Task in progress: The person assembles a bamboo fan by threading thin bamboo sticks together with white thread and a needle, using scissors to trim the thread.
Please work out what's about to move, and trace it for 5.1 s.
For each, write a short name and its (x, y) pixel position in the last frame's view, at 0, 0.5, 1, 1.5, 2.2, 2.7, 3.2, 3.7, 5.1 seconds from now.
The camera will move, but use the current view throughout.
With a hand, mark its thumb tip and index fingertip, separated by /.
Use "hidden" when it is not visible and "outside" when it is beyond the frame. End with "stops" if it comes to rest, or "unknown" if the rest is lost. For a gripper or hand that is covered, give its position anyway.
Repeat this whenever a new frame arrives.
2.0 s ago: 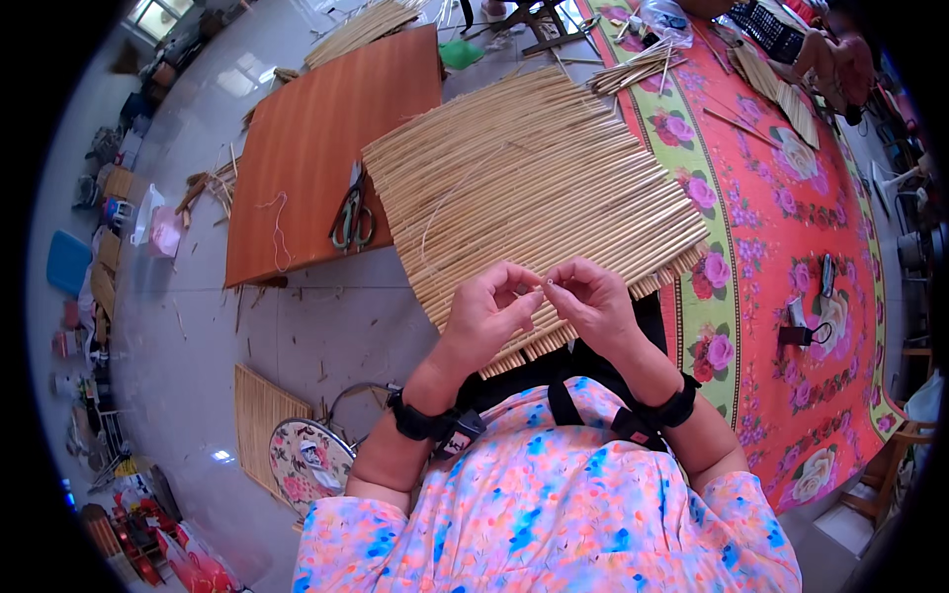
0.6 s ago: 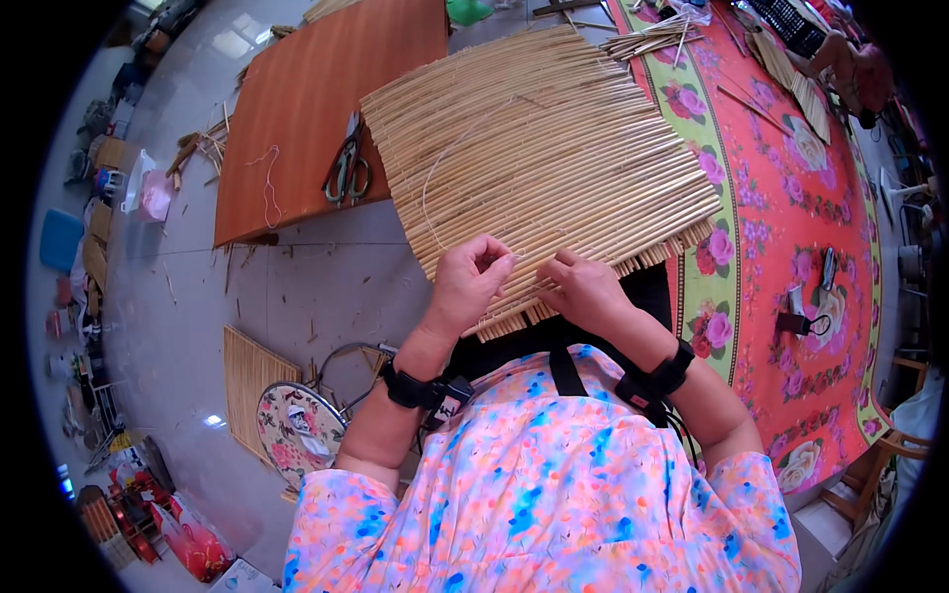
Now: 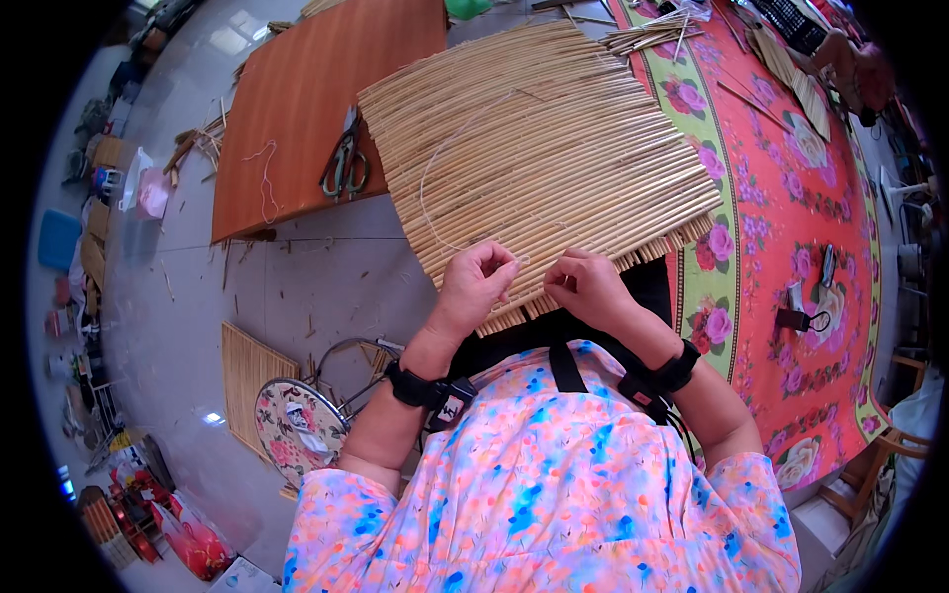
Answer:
left hand: (518, 263)/(516, 268) (533, 276)/(532, 282) (530, 264)/(530, 272) (534, 265)/(532, 272) (534, 265)/(532, 273) (536, 271)/(535, 276) (542, 279)/(537, 284) (541, 282)/(534, 283) (514, 301)/(508, 298)
right hand: (551, 284)/(553, 283) (565, 264)/(567, 260) (552, 281)/(551, 272) (553, 283)/(551, 273) (546, 281)/(549, 276) (547, 281)/(551, 275) (552, 283)/(553, 273) (554, 276)/(553, 266) (555, 282)/(556, 276)

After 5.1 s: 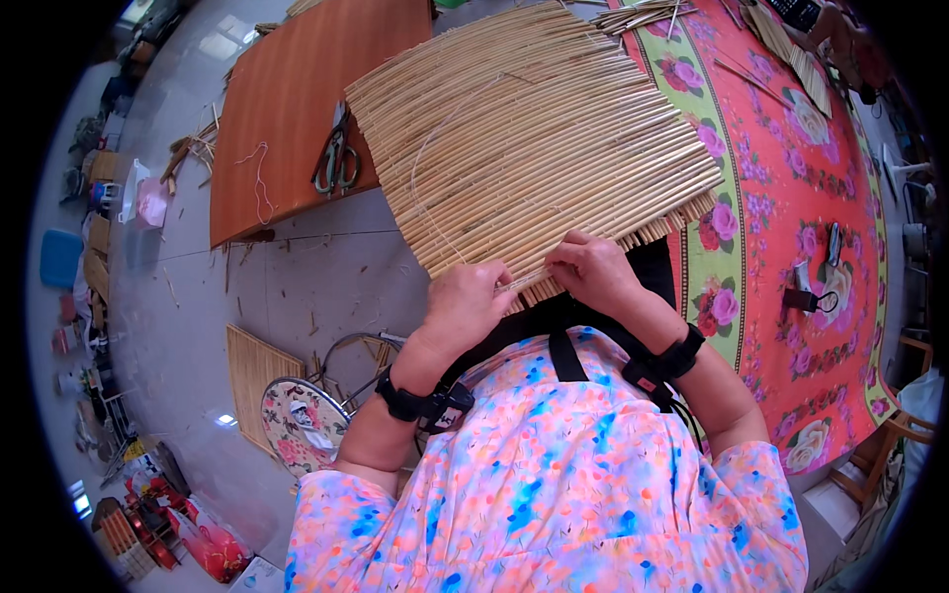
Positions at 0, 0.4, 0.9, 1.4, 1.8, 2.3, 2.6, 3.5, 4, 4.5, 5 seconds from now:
long white thread: (414, 190) (432, 190) (442, 194) (439, 197) (429, 200) (430, 201) (424, 201) stops
left hand: (511, 289)/(505, 286) (501, 286)/(497, 288) (489, 290)/(485, 288) (491, 283)/(487, 280) (495, 290)/(492, 289) (500, 294)/(498, 292) (486, 295)/(481, 285) (541, 272)/(535, 270) (543, 270)/(533, 268) (526, 281)/(523, 279) (542, 288)/(541, 286)

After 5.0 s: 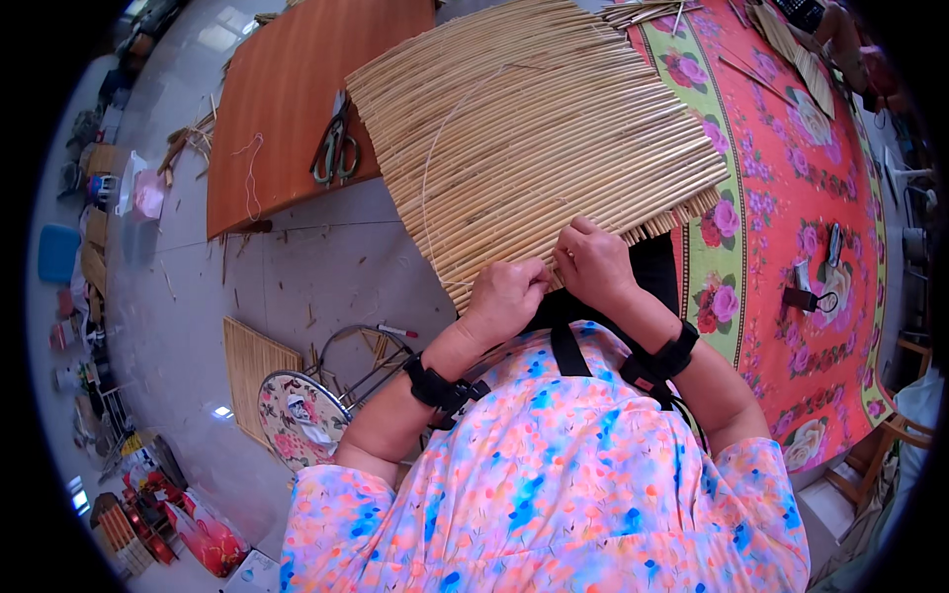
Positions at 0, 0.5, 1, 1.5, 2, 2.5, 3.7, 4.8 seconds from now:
green-handled scissors: (337, 142) (337, 142) (337, 142) (337, 142) (337, 142) (337, 142) (316, 153) (488, 342)
dark metal pliers: (331, 135) (331, 135) (331, 135) (331, 135) (339, 132) (307, 137) (301, 145) (301, 145)
left hand: (545, 281)/(544, 279) (532, 272)/(534, 269) (529, 270)/(529, 266) (371, 159)/(365, 159) (356, 159)/(341, 156) (320, 161)/(310, 168) (324, 158)/(331, 164) (479, 388)/(482, 366)
right hand: (558, 248)/(568, 251) (570, 263)/(564, 232) (559, 270)/(565, 270) (560, 267)/(565, 266) (564, 271)/(569, 268) (564, 272)/(571, 268) (550, 278)/(552, 267) (564, 270)/(566, 268)

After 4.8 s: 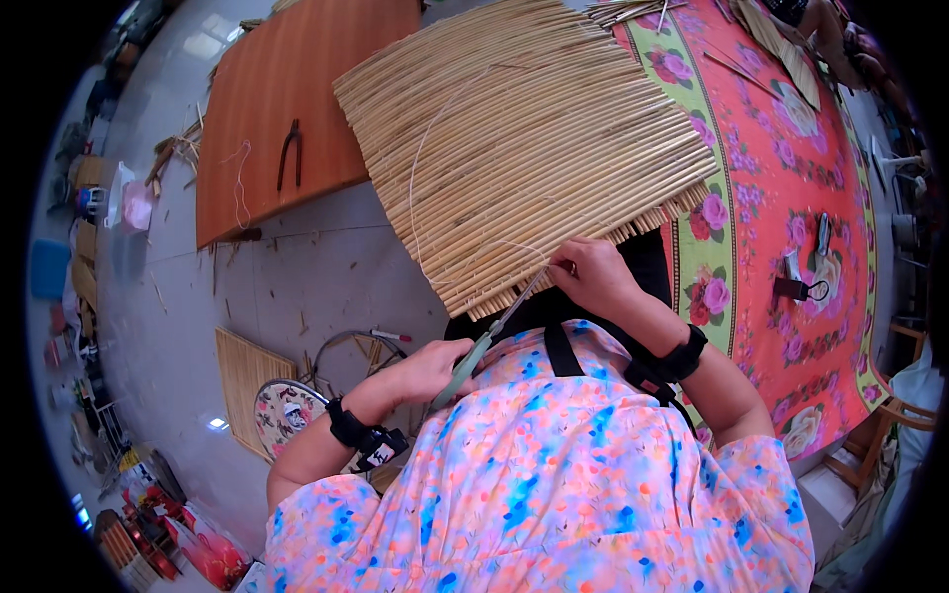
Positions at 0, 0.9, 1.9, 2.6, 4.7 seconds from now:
green-handled scissors: (483, 342) (494, 334) (502, 328) (504, 329) (323, 136)
left hand: (476, 389)/(477, 367) (487, 381)/(483, 363) (491, 374)/(499, 357) (498, 376)/(505, 361) (514, 70)/(518, 72)
right hand: (556, 268)/(558, 266) (560, 269)/(566, 269) (558, 274)/(562, 273) (562, 274)/(567, 272) (681, 287)/(692, 289)

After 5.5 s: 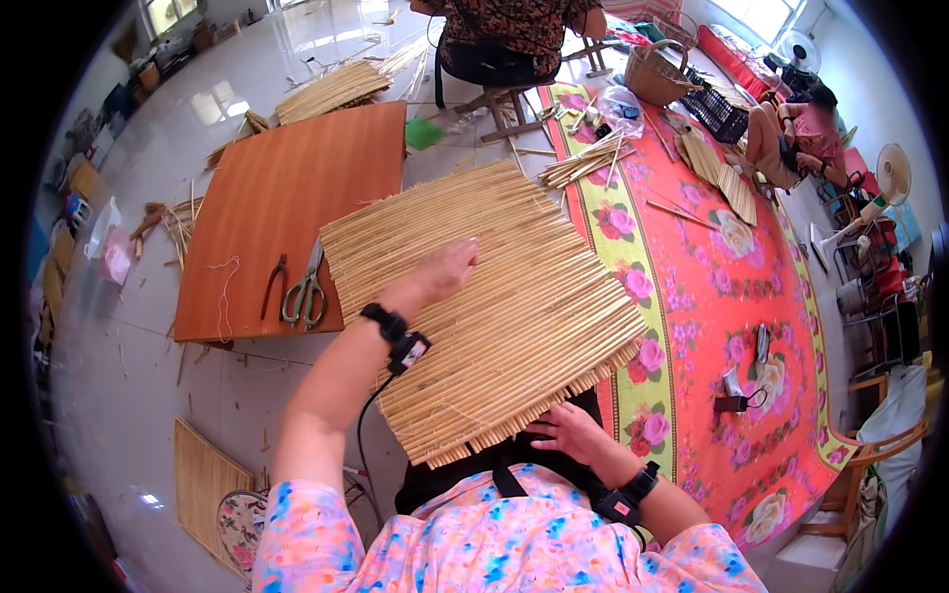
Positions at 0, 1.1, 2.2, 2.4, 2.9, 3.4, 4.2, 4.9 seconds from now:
bamboo stick panel: (482, 311) (479, 326) (498, 311) (564, 302) (663, 317) (657, 289) (575, 316) (599, 330)
sewing needle: hidden hidden (314, 366) (309, 415) (244, 454) (314, 536) (364, 534) (548, 389)
long white thread: hidden hidden (377, 372) (399, 449) (422, 511) (460, 546) (482, 544) (524, 455)
left hand: (468, 265)/(471, 261) (506, 254)/(508, 253) (310, 359)/(312, 353) (305, 393)/(307, 383) (243, 422)/(245, 414) (279, 482)/(280, 486) (311, 478)/(306, 459) (532, 398)/(545, 384)
right hand: (547, 405)/(534, 403) (525, 402)/(523, 385) (563, 368)/(558, 350) (618, 383)/(627, 356) (719, 411)/(728, 374) (746, 380)/(746, 346) (634, 349)/(630, 341) (643, 375)/(638, 350)

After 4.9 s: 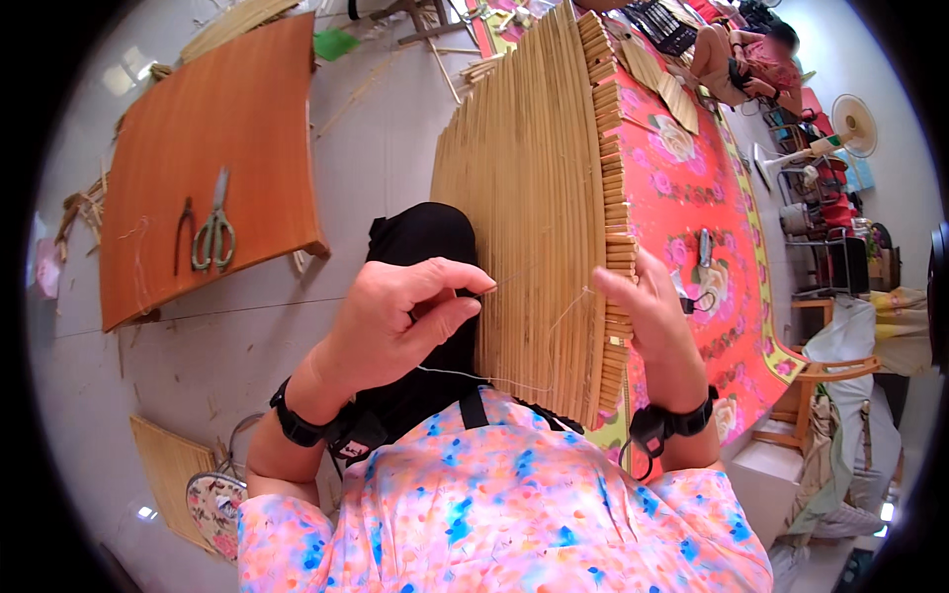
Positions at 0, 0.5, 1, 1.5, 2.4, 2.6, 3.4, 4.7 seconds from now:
bamboo stick panel: (537, 222) (539, 215) (538, 215) (538, 217) (532, 203) (522, 201) (509, 164) (519, 203)
sewing needle: (486, 291) (567, 293) (572, 301) (573, 305) (533, 296) (497, 292) hidden (526, 261)
long white thread: (467, 375) (518, 366) (524, 364) (527, 370) (492, 353) (473, 351) hidden (462, 333)
left hand: (467, 304)/(481, 284) (523, 309)/(535, 297) (522, 313)/(537, 303) (526, 314)/(538, 306) (495, 305)/(505, 296) (463, 297)/(481, 287) (395, 282)/(412, 267) (470, 277)/(491, 260)
right hand: (596, 270)/(586, 242) (589, 328)/(588, 310) (593, 329)/(590, 309) (591, 331)/(586, 310) (551, 344)/(552, 291) (534, 358)/(544, 278) (516, 381)/(515, 247) (589, 359)/(557, 270)

